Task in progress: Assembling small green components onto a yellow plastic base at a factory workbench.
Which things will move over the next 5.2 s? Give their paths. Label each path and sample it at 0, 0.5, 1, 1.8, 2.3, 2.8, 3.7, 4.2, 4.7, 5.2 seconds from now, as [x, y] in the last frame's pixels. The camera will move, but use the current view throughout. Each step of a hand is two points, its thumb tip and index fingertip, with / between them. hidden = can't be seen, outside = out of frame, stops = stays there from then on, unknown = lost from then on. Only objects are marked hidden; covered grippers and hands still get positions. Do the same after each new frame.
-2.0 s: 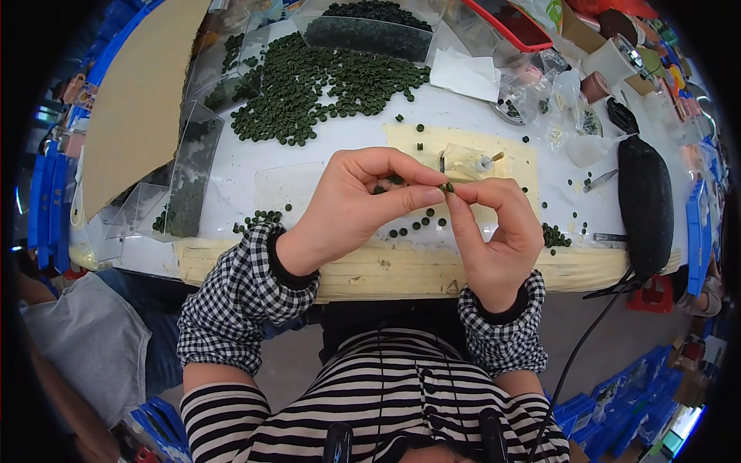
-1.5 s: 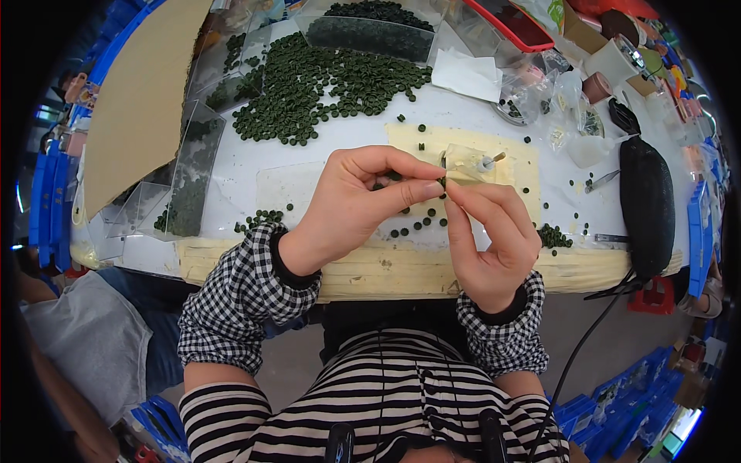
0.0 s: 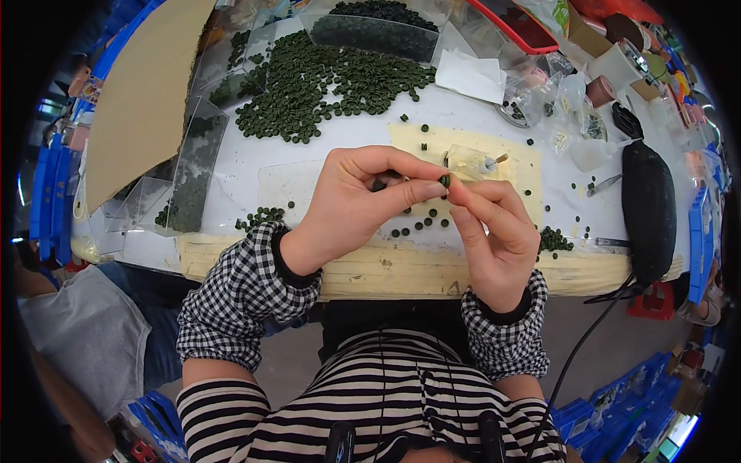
small dark green wheel: [445, 181] [444, 181] [443, 180] [445, 178] [444, 180] [442, 183] [444, 185] [443, 187] [424, 198] [414, 195]
left hand: [428, 192]/[437, 176] [427, 193]/[437, 177] [426, 192]/[434, 176] [430, 192]/[435, 173] [428, 191]/[435, 173] [423, 193]/[433, 180] [423, 196]/[432, 182] [421, 193]/[435, 181] [416, 204]/[419, 193] [419, 175]/[418, 173]

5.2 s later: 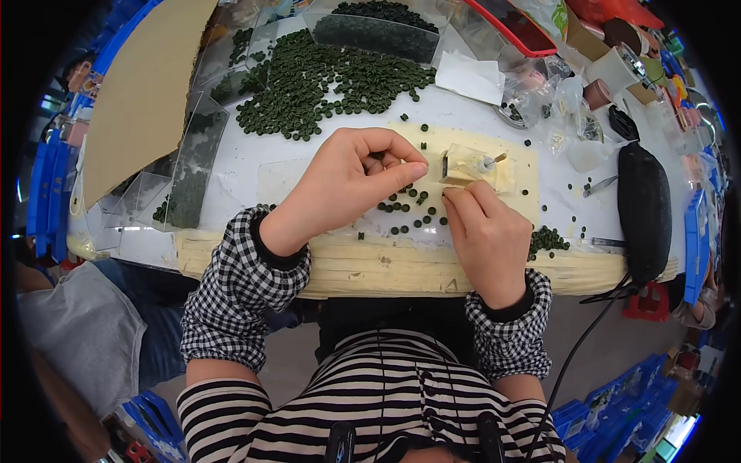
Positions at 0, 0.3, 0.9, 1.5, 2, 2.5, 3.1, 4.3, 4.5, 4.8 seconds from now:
left hand: [419, 173]/[418, 171] [433, 181]/[441, 184] [433, 186]/[441, 173] [427, 170]/[443, 167] [434, 175]/[452, 178] [433, 175]/[449, 178] [431, 178]/[445, 174] [435, 189]/[446, 183] [435, 189]/[445, 182] [429, 180]/[440, 179]
right hand: [458, 208]/[458, 202] [461, 203]/[467, 197] [475, 202]/[478, 178] [522, 167]/[530, 156] [494, 167]/[488, 164] [518, 158]/[519, 159] [563, 194]/[569, 189] [459, 196]/[457, 187] [456, 196]/[456, 187] [446, 201]/[453, 187]

